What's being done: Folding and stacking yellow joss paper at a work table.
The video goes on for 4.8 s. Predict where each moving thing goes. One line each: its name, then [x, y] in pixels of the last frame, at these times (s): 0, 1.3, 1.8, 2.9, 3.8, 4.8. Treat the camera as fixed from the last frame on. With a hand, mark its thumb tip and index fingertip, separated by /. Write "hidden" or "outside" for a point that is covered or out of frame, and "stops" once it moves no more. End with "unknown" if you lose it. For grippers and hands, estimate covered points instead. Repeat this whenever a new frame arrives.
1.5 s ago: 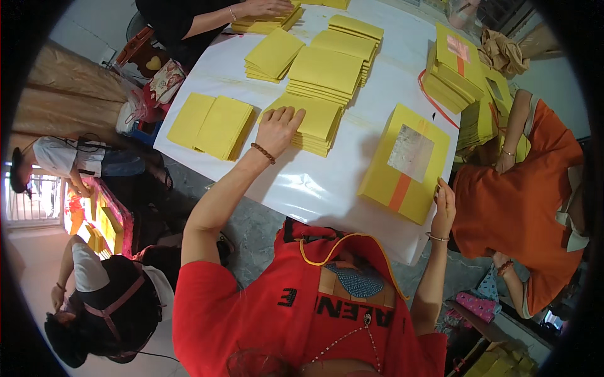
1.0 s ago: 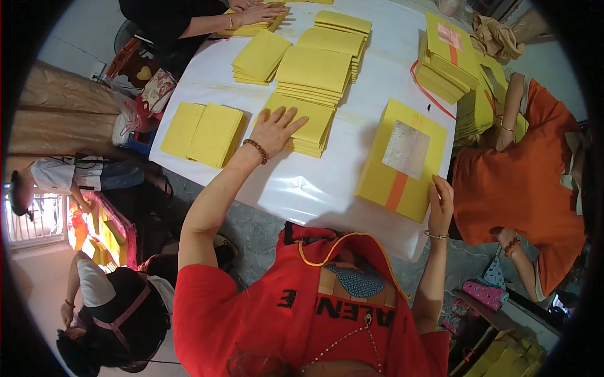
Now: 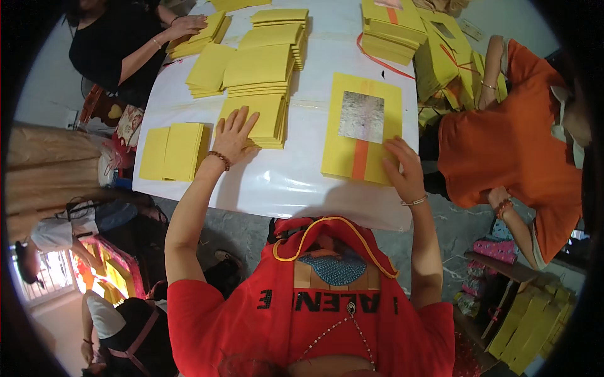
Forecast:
yellow joss paper sheets with silver foil: [362, 126] [365, 124] [366, 129] [368, 138] [368, 136] [364, 126]
left hand: [252, 148]/[257, 114] [334, 148]/[330, 148] [324, 144]/[343, 135] [331, 149]/[328, 151] [330, 153]/[324, 141] [363, 203]/[379, 168]
right hand: [386, 161]/[387, 146] [387, 164]/[386, 152] [392, 162]/[393, 146] [387, 170]/[391, 150] [387, 165]/[392, 148] [361, 159]/[369, 125]

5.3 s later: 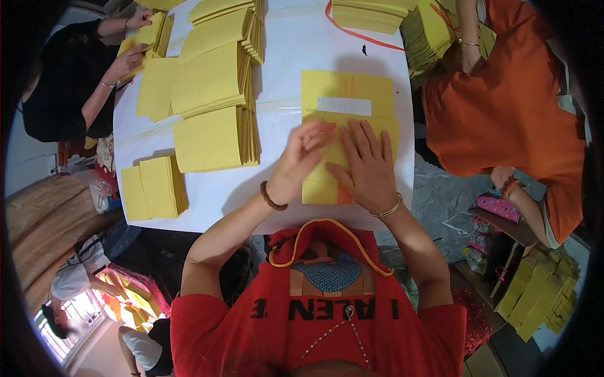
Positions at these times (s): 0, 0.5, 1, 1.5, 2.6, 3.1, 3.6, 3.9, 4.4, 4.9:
yellow joss paper sheets with silver foil: [347, 148] [348, 150] [352, 154] [344, 146] [214, 148] [209, 142] stops
left hand: [321, 157]/[322, 122] [335, 180]/[341, 143] [334, 173]/[344, 141] [345, 172]/[356, 142] [224, 158]/[220, 132] unknown
right hand: [336, 166]/[346, 130] [355, 169]/[367, 130] [364, 163]/[374, 126] [382, 147]/[381, 118] [401, 152]/[392, 137] [387, 157]/[381, 142] [376, 162]/[378, 142] [367, 167]/[366, 150] [378, 160]/[371, 155] [400, 155]/[372, 160]

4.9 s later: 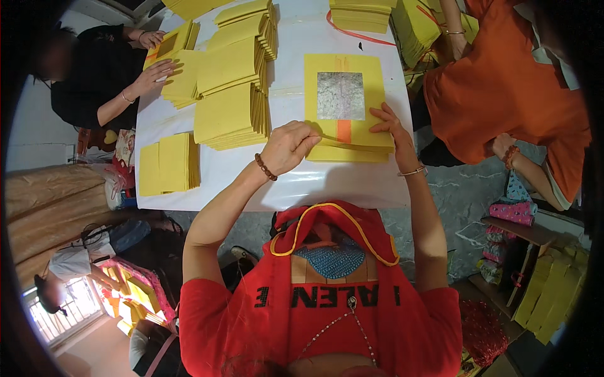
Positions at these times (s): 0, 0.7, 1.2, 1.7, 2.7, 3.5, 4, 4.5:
yellow joss paper sheets with silver foil: [344, 102] [343, 100] [344, 100] [343, 96] [350, 128] [346, 113] stops
left hand: [318, 140]/[311, 139] [315, 138]/[311, 139] [315, 141]/[311, 141] [314, 129]/[311, 130] [315, 140]/[317, 133] [312, 125]/[313, 122] [313, 132]/[308, 117] [312, 131]/[308, 121]
right hand: [394, 121]/[371, 131] [395, 118]/[371, 130] [394, 119]/[371, 130] [371, 134]/[371, 116] [373, 149]/[372, 137] [373, 133]/[374, 118] stops

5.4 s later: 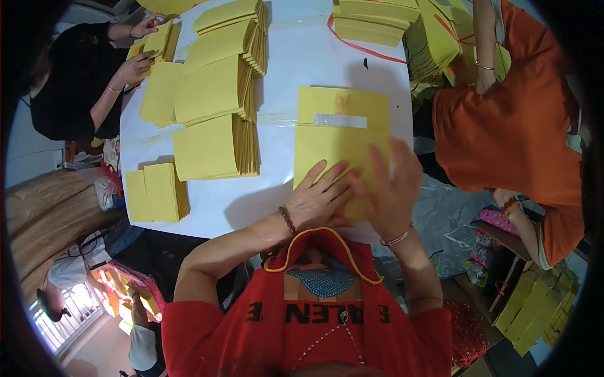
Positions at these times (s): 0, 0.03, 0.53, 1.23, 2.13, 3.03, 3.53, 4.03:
yellow joss paper sheets with silver foil: [342, 156] [340, 155] [344, 162] [338, 158] [346, 151] [196, 142] [214, 141] [213, 137]
left hand: [345, 225]/[359, 184] [347, 223]/[359, 183] [327, 188]/[332, 157] [330, 179]/[334, 150] [328, 182]/[328, 142] [190, 162]/[189, 141] [222, 163]/[214, 140] [217, 160]/[213, 139]
right hand: [360, 177]/[373, 147] [350, 182]/[358, 149] [337, 181]/[345, 146] [348, 180]/[353, 137] [362, 162]/[378, 126] [289, 235]/[277, 214] [257, 180]/[258, 155] [258, 186]/[260, 163]

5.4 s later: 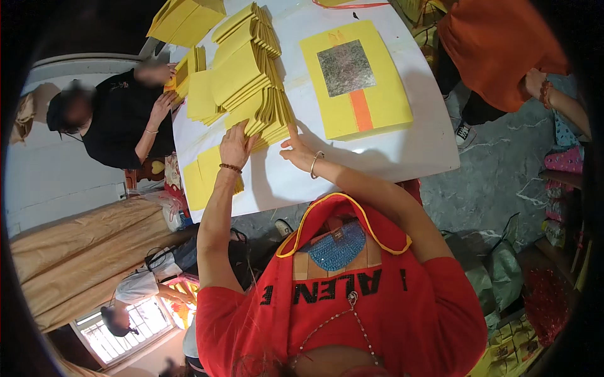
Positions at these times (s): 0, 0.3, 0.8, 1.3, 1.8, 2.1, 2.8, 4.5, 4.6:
yellow joss paper sheets with silver foil: [246, 112] [247, 112] [244, 113] [245, 110] [246, 111] [248, 117] [257, 116] [265, 98] [263, 97]
stack of folded yellow joss paper: [263, 119] [264, 119] [263, 120] [265, 118] [266, 116] [258, 119] [261, 121] [270, 103] [268, 103]
left hand: [256, 135]/[245, 121] [259, 138]/[246, 120] [257, 140]/[243, 123] [255, 137]/[240, 122] [257, 139]/[244, 123] [260, 137]/[250, 122] [240, 129]/[238, 126] [250, 108]/[249, 104] [249, 107]/[248, 104]
right hand: [281, 155]/[291, 124] [276, 158]/[285, 122] [274, 162]/[296, 131] [269, 166]/[283, 133] [270, 159]/[285, 133] [282, 132]/[293, 112] [272, 121]/[286, 98] [279, 102]/[285, 83] [278, 100]/[284, 82]

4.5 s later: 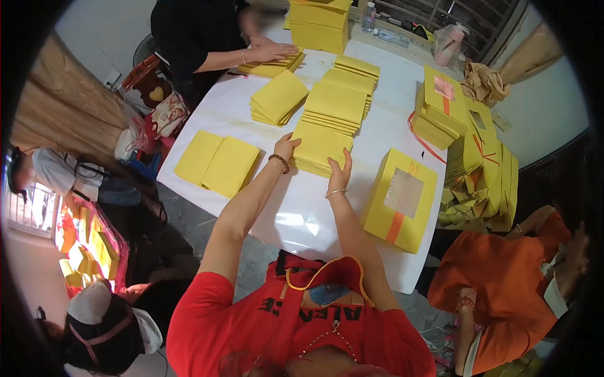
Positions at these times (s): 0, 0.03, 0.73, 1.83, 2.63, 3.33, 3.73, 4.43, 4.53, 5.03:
left hand: [299, 138]/[297, 133] [298, 137]/[296, 131] [291, 125]/[287, 122] [293, 126]/[287, 118] [377, 203]/[374, 182] [378, 226]/[374, 221] [380, 209]/[374, 208] stops
right hand: [329, 158]/[342, 149] [330, 156]/[342, 147] [342, 155]/[354, 147] [344, 193]/[354, 172] [415, 222]/[416, 207] [418, 220]/[407, 221] [422, 232]/[409, 219] [402, 233]/[407, 215] stops

